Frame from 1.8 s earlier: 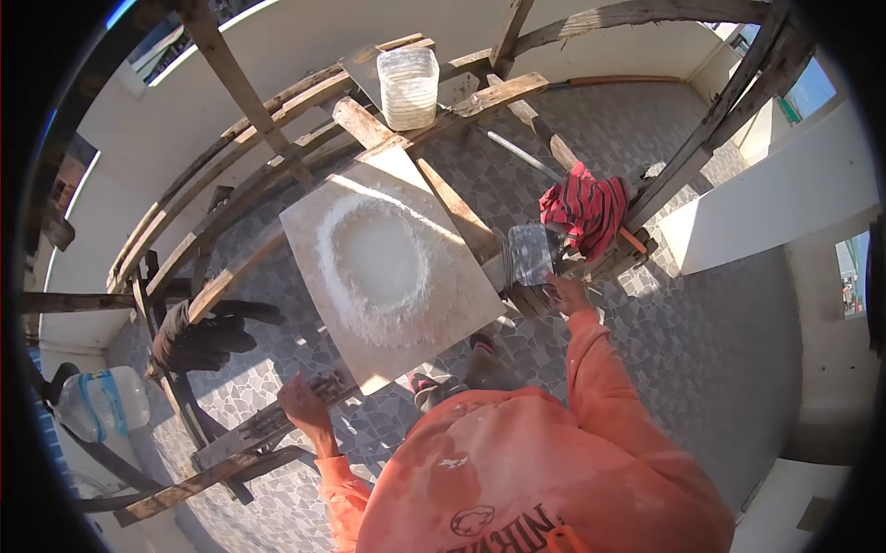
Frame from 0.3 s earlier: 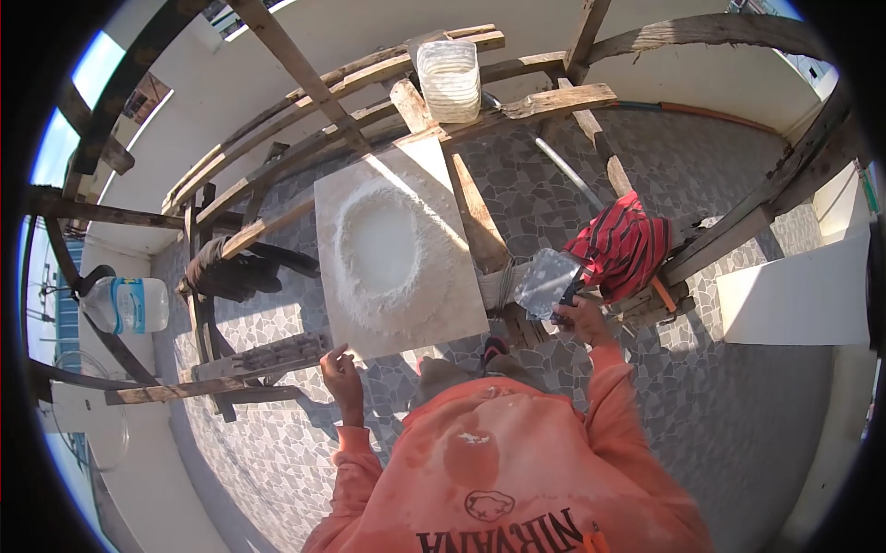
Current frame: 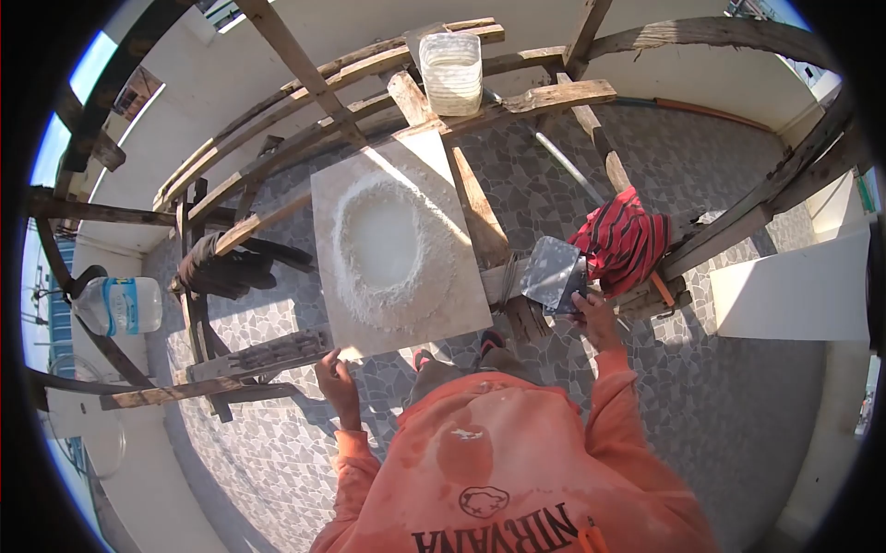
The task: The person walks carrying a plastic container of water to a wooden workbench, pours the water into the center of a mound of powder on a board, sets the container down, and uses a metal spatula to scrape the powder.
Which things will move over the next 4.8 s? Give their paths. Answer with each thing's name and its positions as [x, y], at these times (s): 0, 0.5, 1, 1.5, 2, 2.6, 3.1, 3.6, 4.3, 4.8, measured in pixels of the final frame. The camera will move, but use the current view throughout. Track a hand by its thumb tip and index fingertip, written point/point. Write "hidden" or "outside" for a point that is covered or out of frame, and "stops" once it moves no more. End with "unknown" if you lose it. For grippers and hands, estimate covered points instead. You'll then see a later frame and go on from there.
metal spatula with black grip: [568, 288] [595, 308] [576, 321] [500, 300] [480, 278] [480, 281] [473, 279] [461, 267] [446, 224] [431, 195]
left hand: [339, 362]/[336, 350] [284, 337]/[284, 325] [301, 315]/[301, 317] [310, 303]/[313, 312] stops
right hand: [576, 293]/[575, 300] [608, 320]/[605, 324] [571, 344]/[575, 328] [507, 309]/[506, 307] [487, 278]/[491, 282] [486, 282]/[491, 283] [478, 279]/[483, 282] [467, 269]/[468, 265] [448, 221]/[454, 220] [434, 190]/[444, 192]

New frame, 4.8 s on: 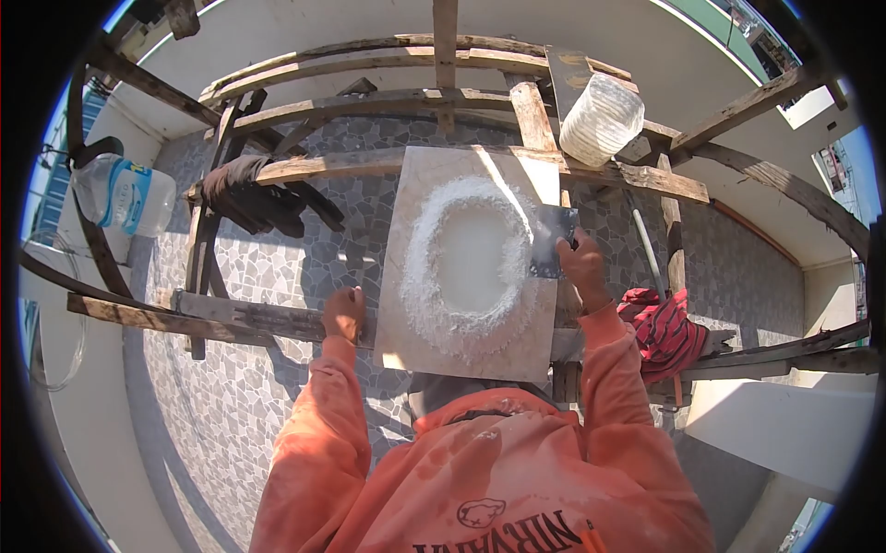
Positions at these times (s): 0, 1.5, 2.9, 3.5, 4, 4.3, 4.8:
metal spatula with black grip: [554, 242] [565, 269] [546, 271] [536, 361] [497, 356] [512, 344] [536, 289]
right hand: [561, 241]/[566, 244] [574, 269]/[574, 267] [554, 271]/[557, 269] [547, 364]/[547, 368] [505, 358]/[503, 354] [520, 342]/[519, 339] [542, 286]/[548, 290]

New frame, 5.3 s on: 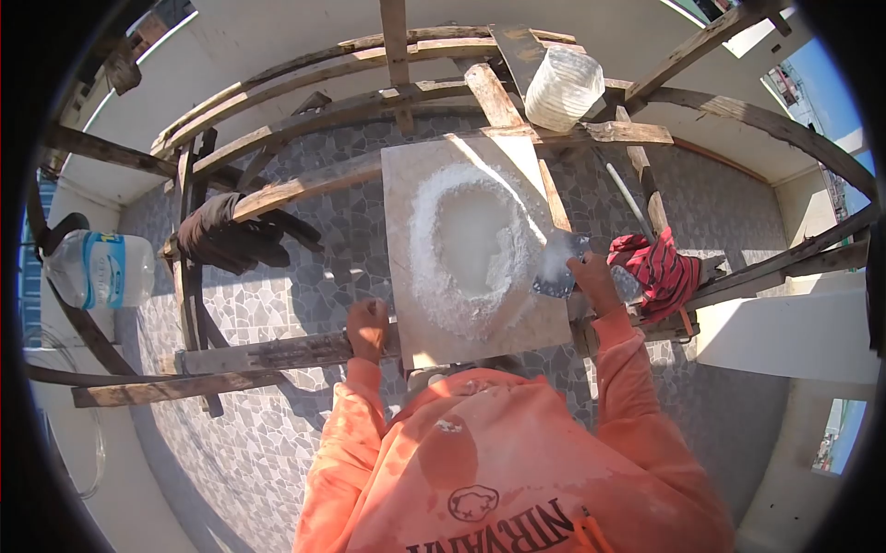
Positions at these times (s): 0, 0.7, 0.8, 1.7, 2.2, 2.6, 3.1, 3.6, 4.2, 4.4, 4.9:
metal spatula with black grip: [559, 264] [543, 291] [544, 285] [562, 291] [547, 278] [545, 248] [563, 260] [549, 251] [540, 245] [541, 253] [546, 300]
right hand: [567, 260]/[573, 268] [552, 288]/[552, 291] [552, 281]/[553, 283] [571, 288]/[575, 296] [554, 273]/[554, 277] [552, 241]/[555, 244] [573, 253]/[570, 256] [554, 241]/[551, 245] [547, 238]/[552, 235] [548, 244]/[552, 240] [557, 298]/[558, 302]

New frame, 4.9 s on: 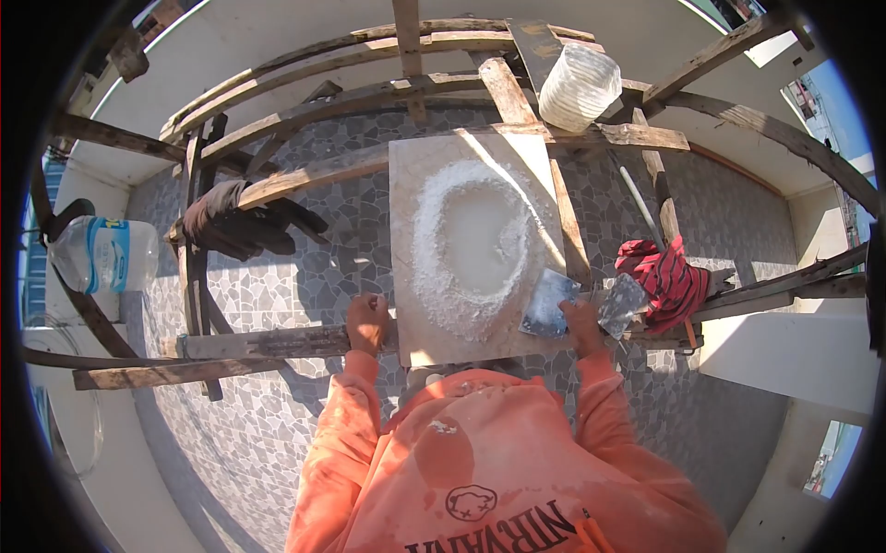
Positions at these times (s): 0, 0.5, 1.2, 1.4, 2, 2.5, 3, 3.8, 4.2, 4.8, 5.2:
metal spatula with black grip: [550, 304] [540, 292] [558, 274] [565, 306] [541, 290] [547, 254] [530, 331] [519, 310] [525, 307] [470, 348] [466, 339]
left hand: [381, 296]/[376, 299] [382, 297]/[378, 300] [382, 296]/[378, 301] [382, 297]/[378, 301] [381, 297]/[376, 299] [382, 296]/[378, 301] [383, 297]/[379, 300] [384, 298]/[381, 301] [384, 298]/[382, 301] [387, 311]/[383, 297] [438, 349]/[432, 352]
right hand: [560, 303]/[561, 306] [551, 288]/[552, 287] [566, 270]/[571, 268] [573, 302]/[574, 303] [550, 284]/[553, 284] [557, 251]/[563, 250] [543, 332]/[544, 339] [530, 310]/[527, 315] [538, 313]/[535, 313] [483, 358]/[480, 357] [476, 350]/[474, 348]

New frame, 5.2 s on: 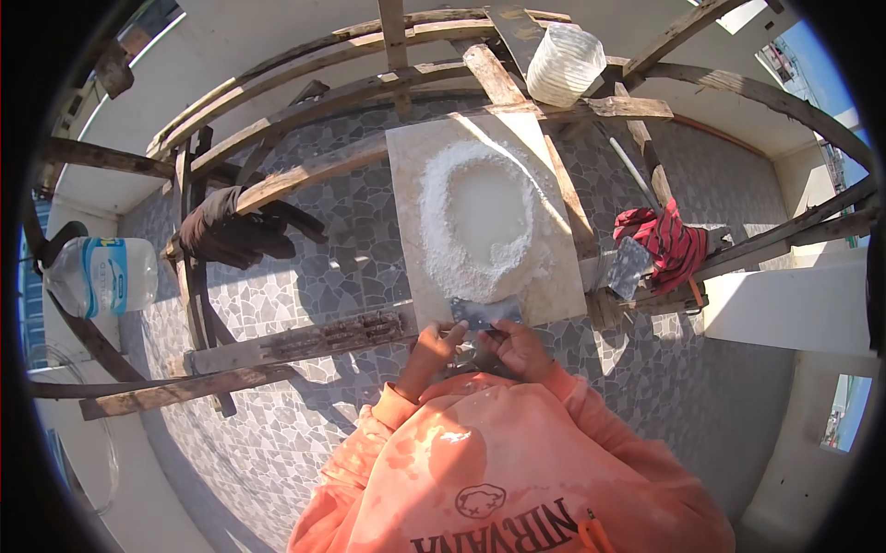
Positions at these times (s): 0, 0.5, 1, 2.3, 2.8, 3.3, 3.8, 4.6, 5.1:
metal spatula with black grip: [486, 312] [489, 295] [477, 282] [450, 304] [470, 292] [508, 287] [522, 271] [436, 293] [433, 267]
left hand: [460, 325]/[453, 330] [482, 300]/[476, 310] [468, 287]/[470, 290] [441, 305]/[436, 310] [466, 292]/[453, 290] [505, 284]/[493, 278] [519, 269]/[511, 265] [425, 294]/[419, 295] [427, 264]/[417, 260]
right hand: [497, 321]/[495, 321] [504, 302]/[499, 299] [505, 300]/[493, 302] [604, 307]/[594, 309] [619, 292]/[609, 293] [658, 267]/[648, 267] [661, 264]/[650, 265] [639, 280]/[629, 281] [636, 276]/[626, 277]

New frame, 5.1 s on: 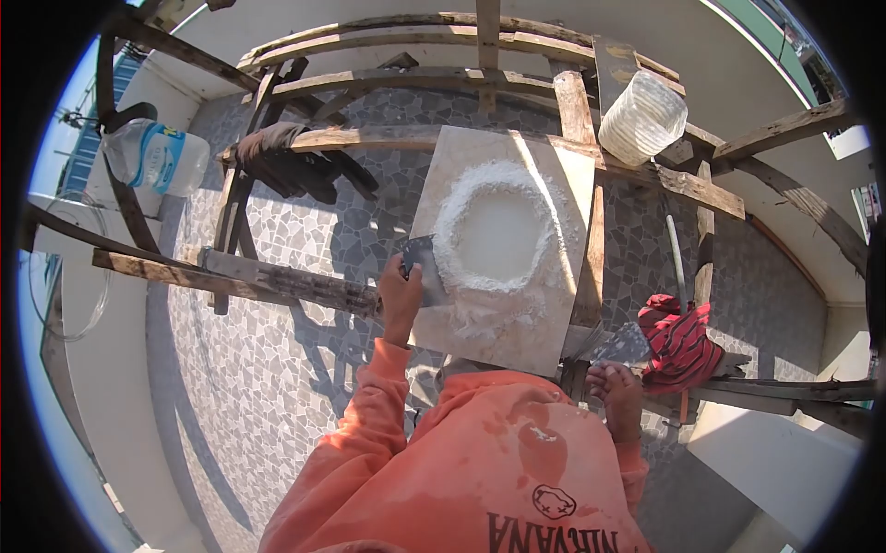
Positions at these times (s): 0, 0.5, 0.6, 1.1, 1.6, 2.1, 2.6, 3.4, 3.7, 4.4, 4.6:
metal spatula with black grip: [421, 270] [440, 246] [437, 237] [408, 240] [423, 228] [446, 209] [418, 190] [445, 186] [454, 186] [413, 219] [422, 226]
left hand: [415, 265]/[410, 257] [432, 237]/[425, 229] [429, 229]/[422, 220] [396, 231]/[393, 223] [417, 219]/[414, 210] [443, 195]/[436, 183] [411, 176]/[406, 169] [441, 175]/[439, 164] [454, 175]/[452, 163] [403, 206]/[400, 199] [412, 212]/[412, 205]
right hand: [611, 368]/[602, 363] [623, 370]/[614, 364] [624, 372]/[616, 367] [618, 382]/[610, 376] [615, 381]/[607, 376] [618, 379]/[610, 373] [615, 384]/[608, 378] [592, 395]/[585, 389] [596, 387]/[589, 381] stops

